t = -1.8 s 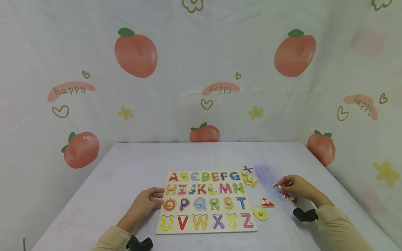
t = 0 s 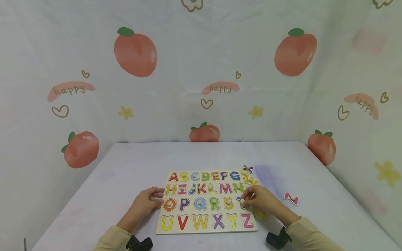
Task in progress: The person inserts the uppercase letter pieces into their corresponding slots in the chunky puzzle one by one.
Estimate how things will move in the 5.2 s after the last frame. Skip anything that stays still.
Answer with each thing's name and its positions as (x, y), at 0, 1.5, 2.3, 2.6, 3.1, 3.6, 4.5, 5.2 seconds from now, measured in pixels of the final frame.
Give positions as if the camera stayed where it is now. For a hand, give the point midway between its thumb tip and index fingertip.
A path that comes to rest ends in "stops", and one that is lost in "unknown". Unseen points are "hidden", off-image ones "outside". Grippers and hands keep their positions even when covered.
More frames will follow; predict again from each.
yellow letter U piece: (261, 215) (261, 215) (260, 214) (260, 214) (248, 201) (214, 201) (168, 221) (165, 222)
right hand: (241, 205) (254, 202) (259, 217) (260, 217) (247, 204) (211, 204) (166, 225) (163, 227)

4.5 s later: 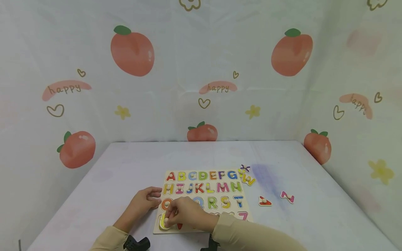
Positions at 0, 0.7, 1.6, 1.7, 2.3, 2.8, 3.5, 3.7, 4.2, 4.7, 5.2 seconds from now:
red letter V piece: (264, 202) (264, 202) (264, 202) (264, 202) (264, 202) (264, 202) (263, 202) (263, 202) (261, 198) (240, 189) (201, 199)
right hand: (163, 224) (160, 226) (160, 226) (160, 224) (197, 191) (241, 176) (262, 202) (263, 205) (262, 201) (237, 193) (199, 202)

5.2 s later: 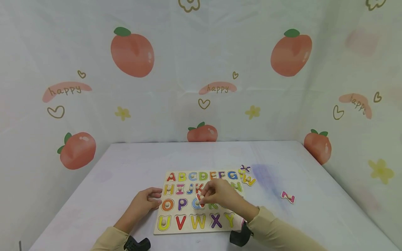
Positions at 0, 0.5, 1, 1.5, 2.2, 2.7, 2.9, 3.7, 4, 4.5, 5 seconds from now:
red letter V piece: (201, 199) (180, 221) stops
yellow-orange letter W piece: (248, 181) (248, 181) (248, 181) (248, 181) (248, 181) (248, 181) (248, 181) (248, 180) (247, 179) (234, 178) (207, 199)
right hand: (199, 203) (179, 220) (177, 223) (176, 224) (192, 201) (235, 174) (244, 175) (247, 182) (248, 182) (234, 180) (207, 203)

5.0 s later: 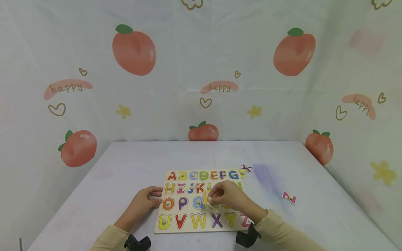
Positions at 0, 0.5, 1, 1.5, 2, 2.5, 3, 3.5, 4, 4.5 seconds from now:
yellow-orange letter W piece: (208, 199) (197, 218) stops
right hand: (207, 202) (197, 221) (197, 224) (196, 225) (196, 225) (196, 223) (226, 176) (247, 162) (245, 168) (246, 167)

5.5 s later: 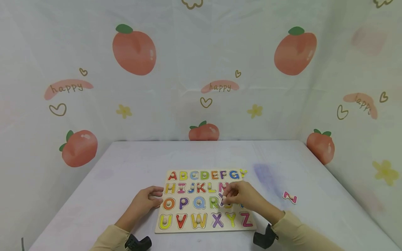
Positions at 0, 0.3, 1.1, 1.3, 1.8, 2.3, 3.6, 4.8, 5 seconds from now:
purple letter X piece: (224, 199) (219, 215) (217, 220) stops
yellow letter Y piece: (244, 172) (244, 172) (244, 172) (244, 172) (244, 172) (244, 172) (244, 172) (233, 202) (232, 215)
right hand: (222, 201) (218, 218) (214, 224) (214, 224) (214, 224) (223, 193) (242, 175) (233, 203) (232, 217)

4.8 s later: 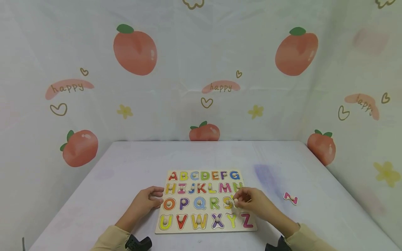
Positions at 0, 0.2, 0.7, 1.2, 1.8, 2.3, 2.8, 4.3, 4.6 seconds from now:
yellow letter Y piece: (234, 202) (232, 216) (231, 220) stops
pink letter Z piece: (291, 198) (291, 198) (291, 198) (291, 198) (291, 198) (291, 198) (291, 197) (247, 218) (247, 220)
right hand: (234, 204) (232, 218) (230, 224) (229, 225) (248, 207) (287, 194) (292, 199) (247, 222) (246, 225)

